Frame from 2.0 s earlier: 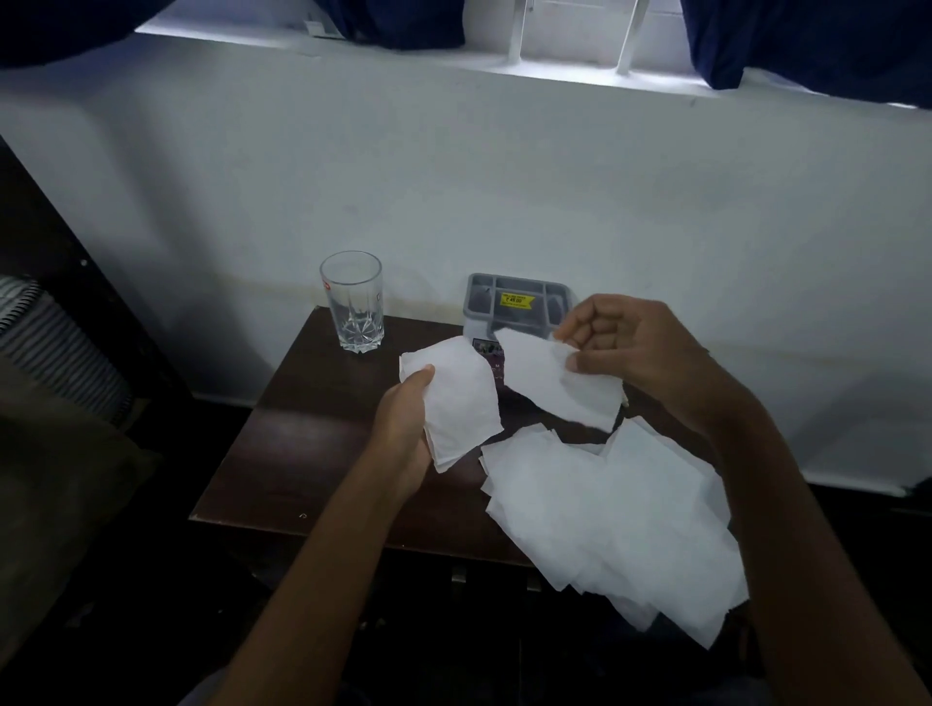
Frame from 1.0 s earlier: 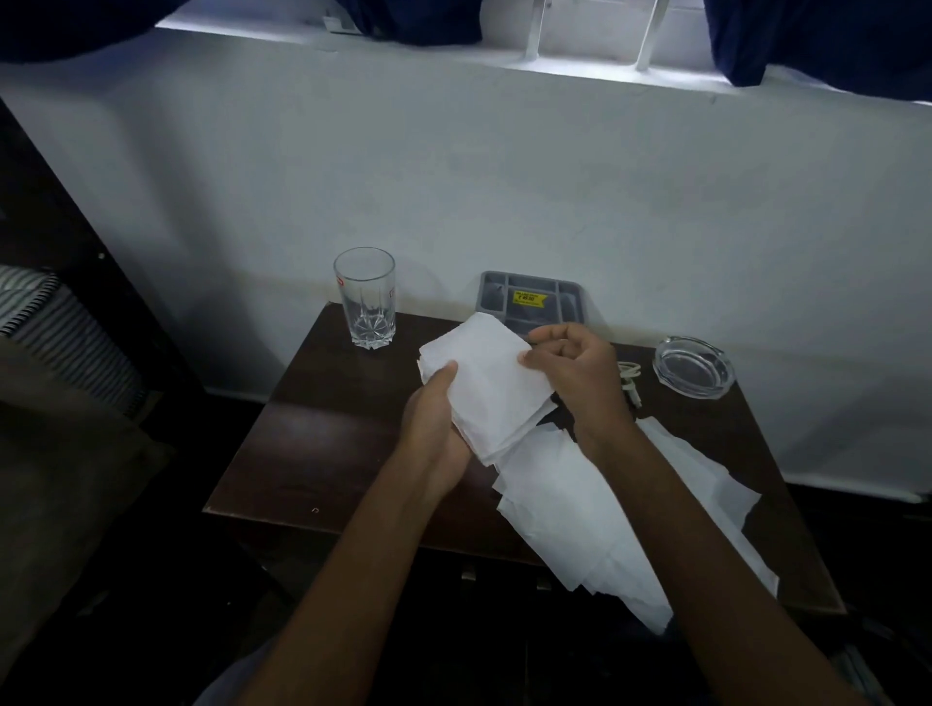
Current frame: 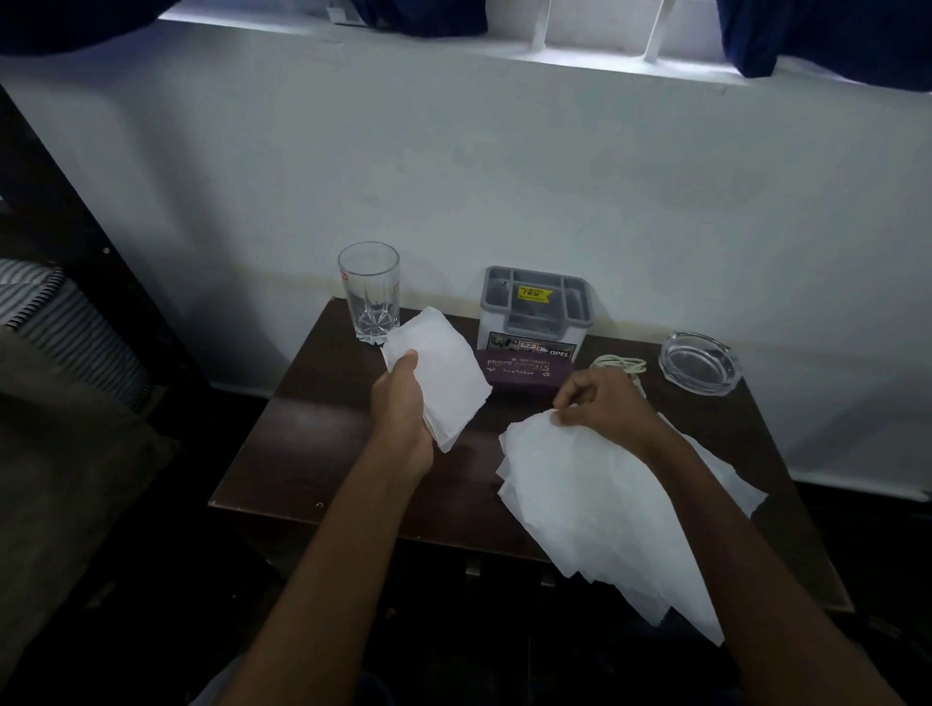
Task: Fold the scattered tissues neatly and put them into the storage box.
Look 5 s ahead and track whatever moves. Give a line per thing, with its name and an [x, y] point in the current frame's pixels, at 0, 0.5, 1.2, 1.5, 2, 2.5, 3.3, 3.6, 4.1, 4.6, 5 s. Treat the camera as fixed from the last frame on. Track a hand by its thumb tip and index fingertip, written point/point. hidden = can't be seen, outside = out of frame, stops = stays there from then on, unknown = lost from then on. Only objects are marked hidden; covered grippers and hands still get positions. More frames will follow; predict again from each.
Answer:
white tissue stack: [443, 376] [446, 376] [524, 383] [525, 388] [541, 430] [556, 377] [539, 379] [572, 339] [594, 288] [585, 299] [585, 299]
left hand: [418, 354]/[425, 355] [425, 351]/[431, 352] [492, 338]/[537, 337] [464, 322]/[531, 330] [541, 412]/[532, 369] [524, 397]/[518, 366] [498, 382]/[493, 361] [477, 363]/[467, 343] [484, 364]/[483, 354] [489, 374]/[495, 365] [580, 436]/[593, 429]
right hand: [552, 418]/[554, 413] [551, 392]/[553, 381] [547, 322]/[551, 297] [549, 325]/[548, 301] [555, 387]/[534, 320] [577, 361]/[578, 329] [558, 345]/[552, 334] [601, 340]/[604, 323] [608, 283]/[605, 259] [642, 363]/[637, 360] [688, 486]/[690, 485]

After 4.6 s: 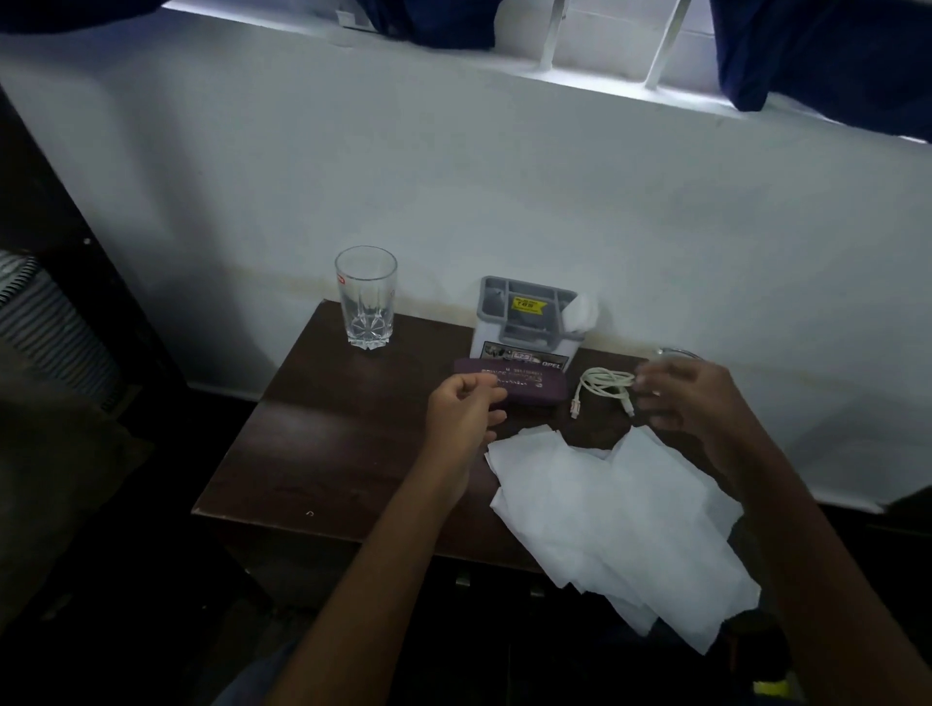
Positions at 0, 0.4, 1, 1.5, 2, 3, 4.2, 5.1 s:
white tissue stack: hidden hidden [661, 484] [669, 454] [604, 441] [564, 423] [543, 405] [515, 399]
left hand: [490, 386]/[496, 376] [577, 450]/[589, 443] [621, 449]/[624, 458] [619, 430]/[619, 401] [591, 430]/[601, 421] [562, 399]/[553, 398] [528, 379]/[531, 384] [499, 369]/[510, 374]
right hand: [638, 379]/[632, 376] [677, 501]/[680, 500] [667, 502]/[682, 492] [662, 438]/[677, 438] [668, 403]/[658, 403] [665, 497]/[672, 475] [624, 438]/[616, 435] [622, 450]/[632, 434]

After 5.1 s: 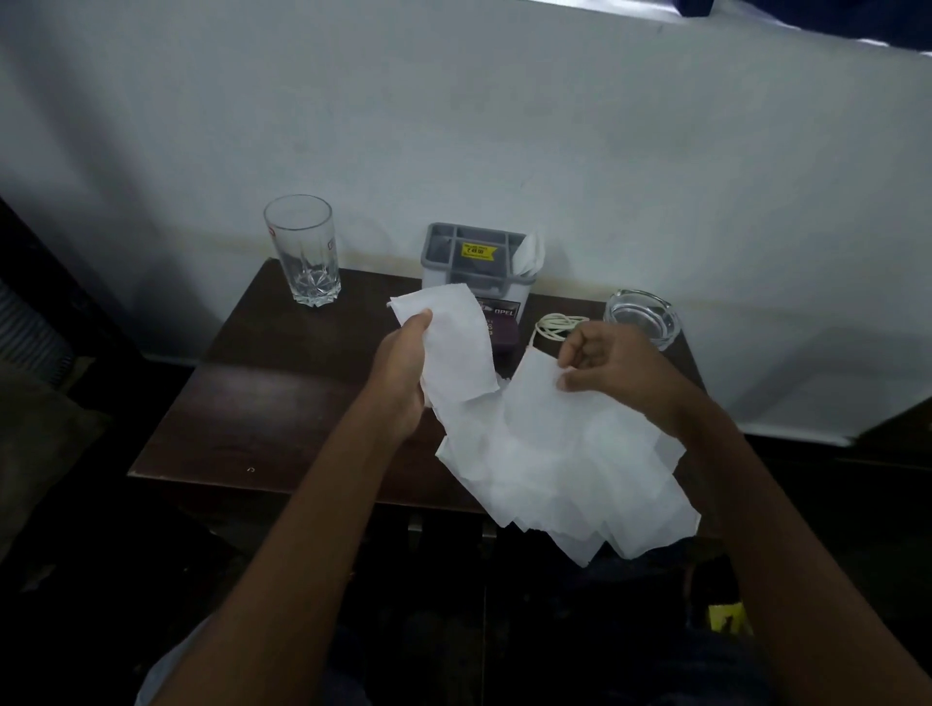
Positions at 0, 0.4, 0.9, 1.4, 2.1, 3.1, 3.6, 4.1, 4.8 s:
white tissue stack: [453, 344] [506, 350] [500, 354] [445, 332] [442, 335] [527, 367] [538, 373] [544, 405] [537, 339]
left hand: [432, 312]/[448, 319] [472, 314]/[512, 324] [478, 331]/[491, 333] [425, 307]/[436, 310] [420, 309]/[433, 311] [489, 326]/[514, 327] [532, 362]/[545, 353] [550, 399]/[573, 371] [495, 343]/[499, 330]
right hand: [559, 387]/[566, 369] [533, 322]/[555, 299] [535, 320]/[551, 309] [521, 411]/[490, 391] [511, 413]/[500, 413] [543, 312]/[537, 307] [556, 313]/[549, 306] [558, 393]/[527, 337] [578, 334]/[568, 314]

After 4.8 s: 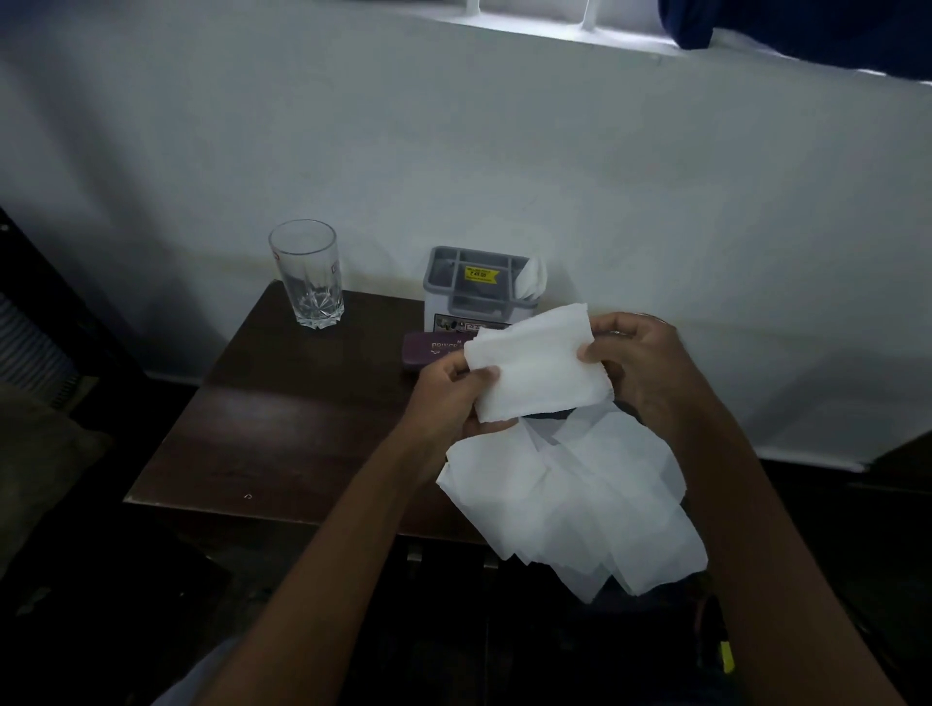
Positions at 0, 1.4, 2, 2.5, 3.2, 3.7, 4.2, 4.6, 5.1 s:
white tissue stack: [539, 364] [496, 223] [492, 244] stops
white tissue stack: hidden hidden hidden hidden [628, 446] [624, 392] [555, 400] [554, 379] [547, 401]
left hand: [496, 369]/[500, 355] [433, 343]/[433, 328] [437, 350]/[446, 335] [469, 370]/[480, 360] [542, 432]/[559, 427] [539, 400]/[529, 379] [494, 361]/[526, 363] [489, 367]/[515, 367] [483, 363]/[526, 367]
right hand: [581, 360]/[570, 340] [528, 187]/[506, 175] [490, 244]/[484, 221] [648, 383]/[638, 380] [630, 433]/[629, 424] [635, 374]/[643, 369] [563, 377]/[573, 372] [585, 352]/[601, 353] [559, 360]/[566, 360]

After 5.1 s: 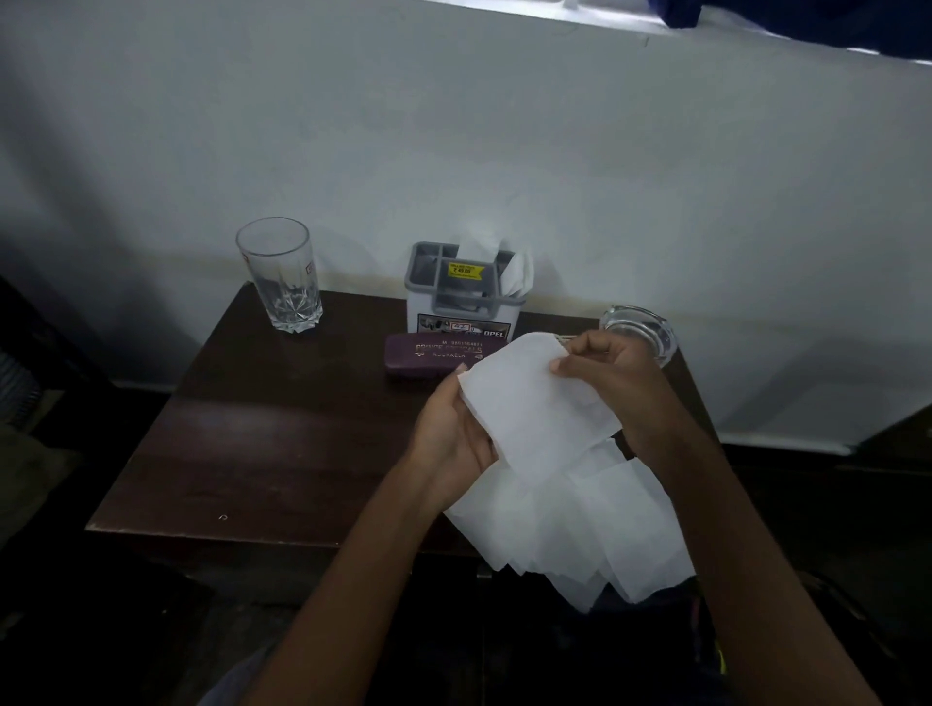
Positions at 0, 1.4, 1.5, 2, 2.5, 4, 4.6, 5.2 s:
white tissue stack: [537, 405] [473, 380] [474, 381] [503, 400] [536, 417] [516, 399] [525, 409] [548, 409]
left hand: [469, 366]/[515, 369] [442, 355]/[456, 350] [444, 355]/[455, 353] [481, 369]/[498, 369] [487, 358]/[536, 374] [480, 370]/[503, 370] [505, 393]/[518, 384] [529, 400]/[535, 384]
right hand: [549, 362]/[556, 362] [614, 391]/[614, 378] [612, 378]/[614, 362] [577, 361]/[578, 337] [544, 359]/[543, 344] [533, 353]/[530, 324] [544, 353]/[544, 321] [565, 373]/[557, 338]

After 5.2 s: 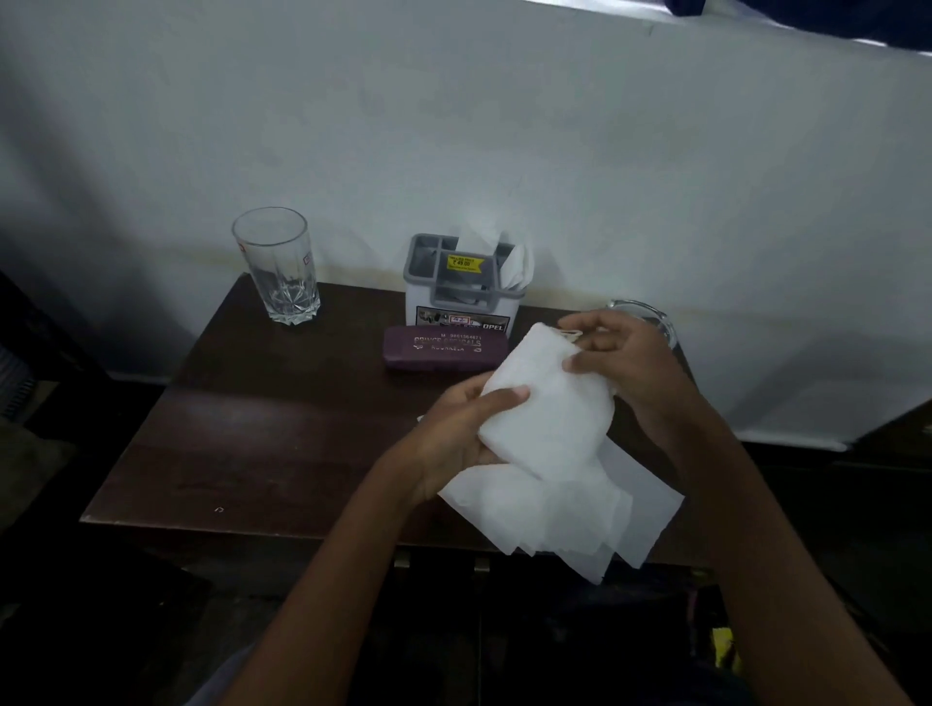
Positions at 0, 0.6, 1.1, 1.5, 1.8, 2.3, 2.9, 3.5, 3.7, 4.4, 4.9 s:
white tissue stack: [548, 402] [540, 381] [538, 392] [536, 385] [528, 382] [495, 302] [424, 252] stops
single white tissue: [644, 502] [644, 502] [644, 502] [644, 502] [644, 502] [644, 502] [644, 502] [644, 502] [644, 502] [655, 432] [566, 398]
left hand: [528, 393]/[535, 377] [497, 375]/[503, 361] [505, 401]/[524, 378] [476, 352]/[501, 360] [493, 385]/[484, 357] [398, 347]/[382, 325] [373, 348]/[370, 326] [446, 366]/[461, 357] [484, 393]/[500, 387] [538, 424]/[548, 417] [469, 347]/[542, 377]
right hand: [565, 366]/[557, 330] [579, 364]/[571, 339] [576, 373]/[562, 351] [587, 350]/[566, 343] [584, 330]/[556, 325] [530, 307]/[530, 290] [412, 231]/[422, 212] [604, 407]/[592, 405] [612, 424]/[605, 419] [667, 382]/[663, 376] [590, 352]/[596, 340]

